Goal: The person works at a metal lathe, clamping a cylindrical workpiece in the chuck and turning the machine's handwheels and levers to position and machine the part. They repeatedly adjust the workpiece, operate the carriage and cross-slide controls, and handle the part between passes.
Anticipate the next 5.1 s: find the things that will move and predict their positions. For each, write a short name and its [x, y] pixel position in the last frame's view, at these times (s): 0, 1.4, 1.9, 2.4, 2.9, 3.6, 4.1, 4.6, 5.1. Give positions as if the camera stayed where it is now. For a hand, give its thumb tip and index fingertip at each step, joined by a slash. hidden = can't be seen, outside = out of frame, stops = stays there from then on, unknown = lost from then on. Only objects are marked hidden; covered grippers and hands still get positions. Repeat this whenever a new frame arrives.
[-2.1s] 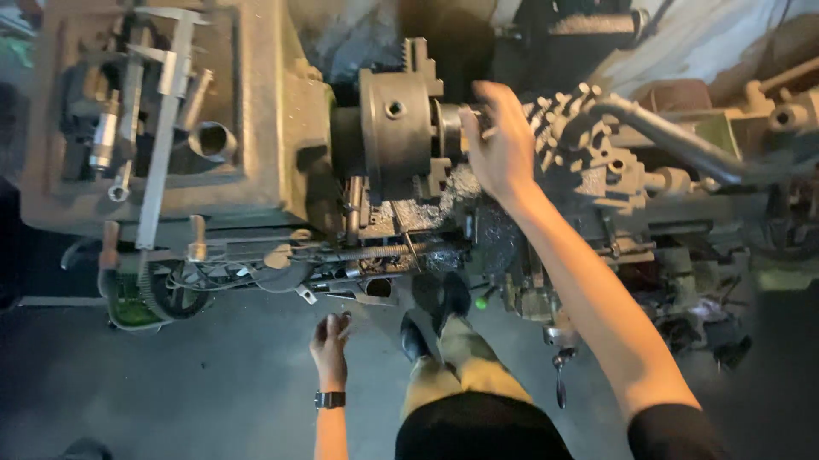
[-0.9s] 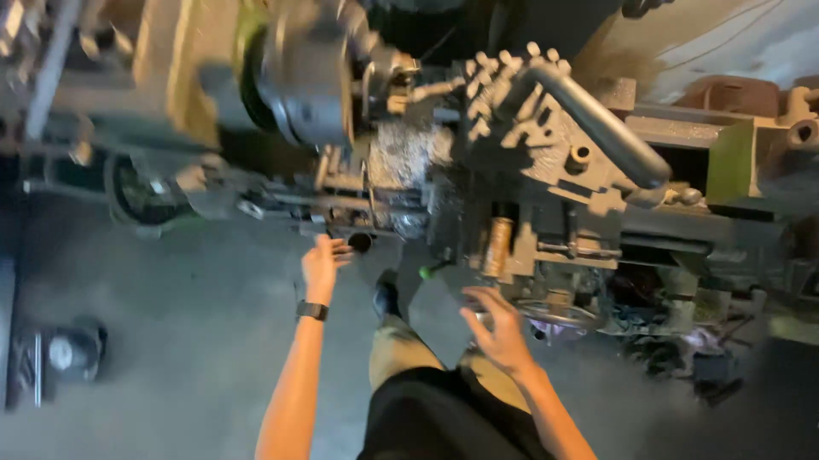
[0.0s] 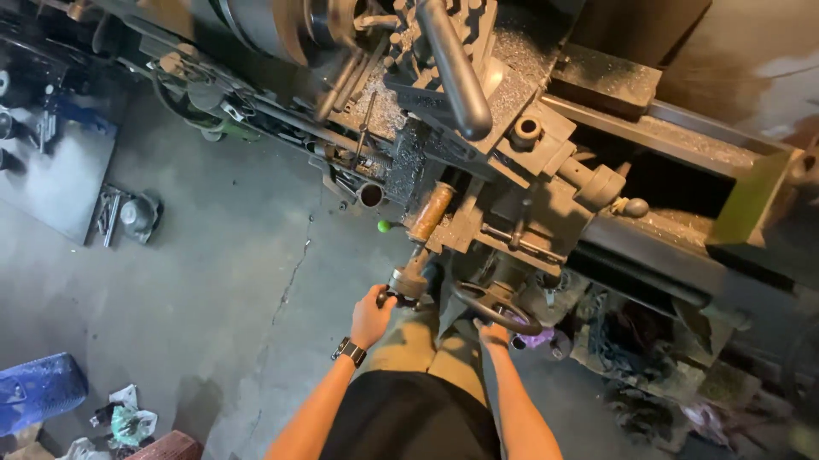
left hand: [394, 299]/[386, 288] [410, 320]/[406, 323] [394, 304]/[401, 296] [403, 304]/[403, 290] [407, 304]/[388, 291] [409, 301]/[388, 294] [410, 302]/[392, 294] [411, 290]/[422, 285] [395, 312]/[402, 304]
right hand: [476, 318]/[494, 314] [487, 326]/[480, 328] [513, 327]/[526, 315] [474, 304]/[514, 303] [472, 303]/[511, 300] [472, 302]/[511, 301] [473, 304]/[512, 304] [475, 305]/[513, 308] [478, 310]/[514, 310]

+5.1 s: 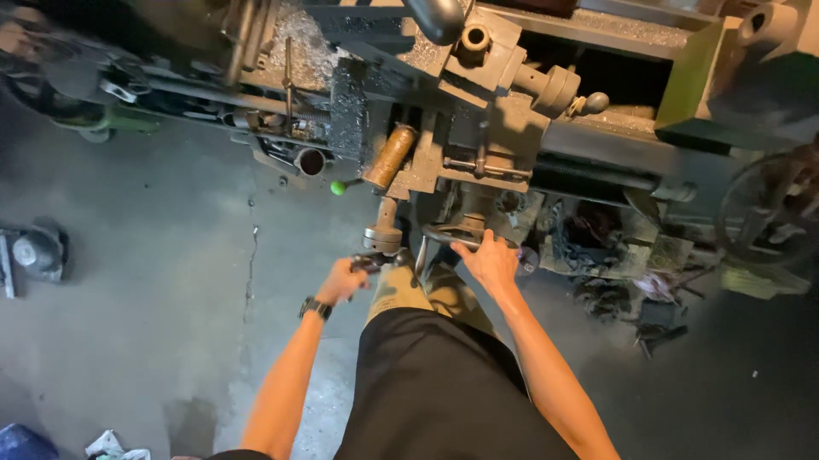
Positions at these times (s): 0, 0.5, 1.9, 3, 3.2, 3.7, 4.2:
brass cylindrical bar: [390, 157] [392, 158] [304, 237] [336, 233] [336, 233] [348, 218] [332, 190]
carriage handwheel: [468, 238] [454, 245] [454, 245] [481, 252] [487, 258] [470, 250] [470, 250]
left hand: [371, 275]/[376, 266] [392, 276]/[353, 251] [257, 191]/[288, 208] [347, 256]/[345, 250] [344, 260]/[343, 250] [336, 250]/[328, 212] [264, 210]/[270, 195]
right hand: [454, 249]/[488, 240] [413, 182]/[392, 157] [294, 215]/[302, 217] [506, 294]/[505, 301] [511, 297]/[517, 309] [344, 223]/[345, 215] [316, 184]/[322, 169]

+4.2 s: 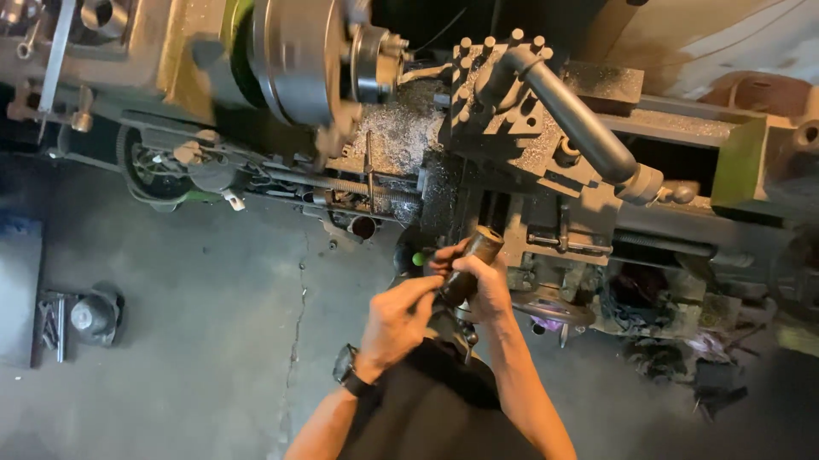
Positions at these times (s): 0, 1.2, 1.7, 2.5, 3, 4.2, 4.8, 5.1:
brass cylindrical bar: [468, 266] [436, 229] [434, 232] [442, 226] [442, 226] outside outside outside
round lathe chuck: [302, 61] [324, 46] [299, 75] [318, 46] [321, 39] [349, 60] [339, 53] [326, 55]
left hand: [430, 291]/[437, 278] [350, 29]/[335, 44] [370, 188]/[369, 173] [363, 159]/[354, 133] [364, 149]/[317, 85] [358, 149]/[346, 121] [360, 139]/[343, 125] [360, 146]/[345, 124]
right hand: [459, 262]/[459, 248] [416, 233]/[423, 228] [415, 235]/[423, 233] [422, 230]/[428, 228] [422, 228]/[427, 231] outside outside outside

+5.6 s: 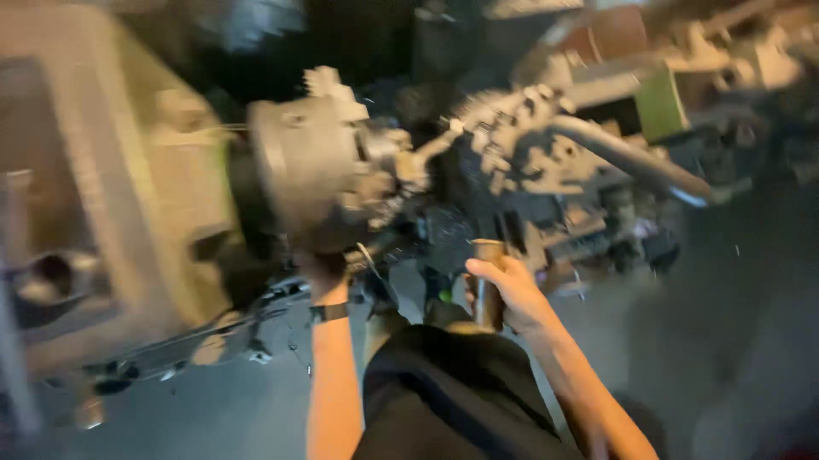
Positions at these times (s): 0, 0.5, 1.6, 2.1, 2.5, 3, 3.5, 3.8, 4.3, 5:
brass cylindrical bar: [488, 281] [501, 248] [508, 247] stops
round lathe chuck: [307, 172] [290, 181] [290, 181] [290, 181] [290, 181] [262, 165] [201, 172] [280, 186] [293, 182] [322, 193]
left hand: [338, 235]/[296, 228] [400, 293]/[402, 288] outside outside outside [235, 78]/[216, 93] [166, 90]/[146, 120] [246, 206]/[228, 208] [257, 348]/[265, 340] [249, 334]/[260, 332]
right hand: [476, 266]/[478, 265] [487, 250]/[512, 239] [358, 362]/[355, 346] [342, 372]/[337, 353] [340, 395]/[337, 379] [398, 353]/[394, 338] [432, 311]/[427, 301] [421, 284]/[418, 277] [286, 180]/[297, 164] [379, 302]/[361, 278]

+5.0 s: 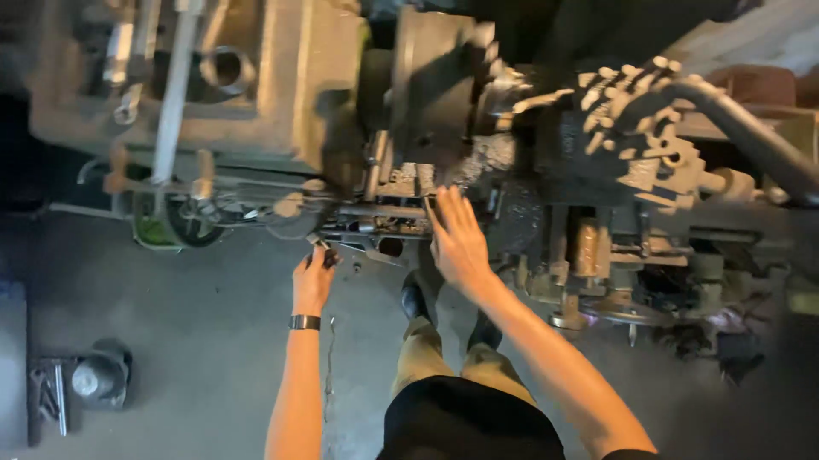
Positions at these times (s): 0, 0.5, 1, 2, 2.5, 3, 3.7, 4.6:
cross-slide crank handle with dial: [568, 325] [568, 325] [569, 325] [541, 328] [516, 337] [533, 327] stops
carriage handwheel: [627, 313] [627, 313] [561, 300] [594, 298] [590, 301] [566, 294] [592, 293] [573, 293]
small metal switch lever: [321, 245] [333, 234] [347, 221] stops
left hand: [321, 246]/[329, 249] [428, 268]/[435, 274] [559, 336]/[525, 315] [526, 350]/[527, 343] [497, 349]/[493, 350] [524, 335]/[508, 327] [533, 330]/[505, 325] [538, 328]/[514, 332]
right hand: [443, 236]/[437, 204] [594, 306]/[591, 297] [585, 315]/[588, 315] [602, 331]/[595, 340] [540, 319]/[541, 324] [592, 306]/[581, 307] [605, 286]/[630, 290] [604, 287]/[599, 287]

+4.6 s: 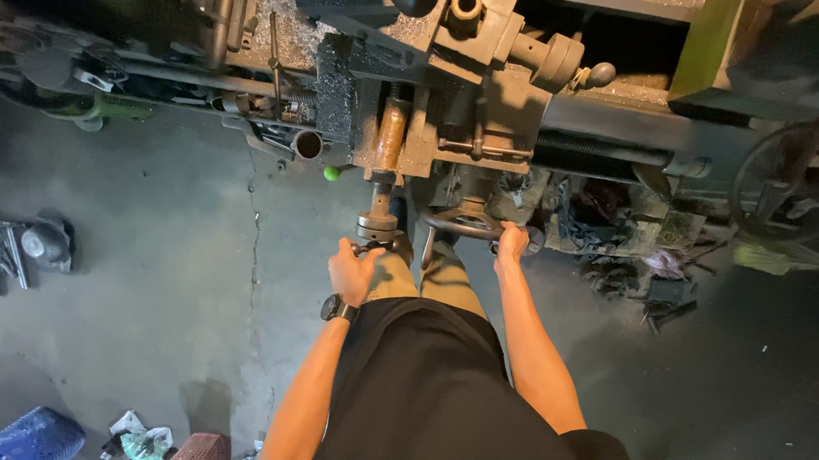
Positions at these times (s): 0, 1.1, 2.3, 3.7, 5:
brass cylindrical bar: [390, 135] [390, 135] [390, 135] [395, 181] [374, 250]
cross-slide crank handle with dial: [374, 243] [375, 240] [373, 254] [397, 255] [397, 255]
carriage handwheel: [468, 224] [470, 223] [470, 232] [470, 255] [495, 234]
left hand: [382, 248]/[357, 249] [383, 247]/[374, 240] [373, 276]/[367, 253] [348, 194]/[363, 199] [391, 257]/[394, 243]
right hand: [506, 221]/[505, 221] [509, 220]/[507, 222] [443, 263]/[449, 265] [398, 195]/[416, 199] [454, 241]/[460, 246]

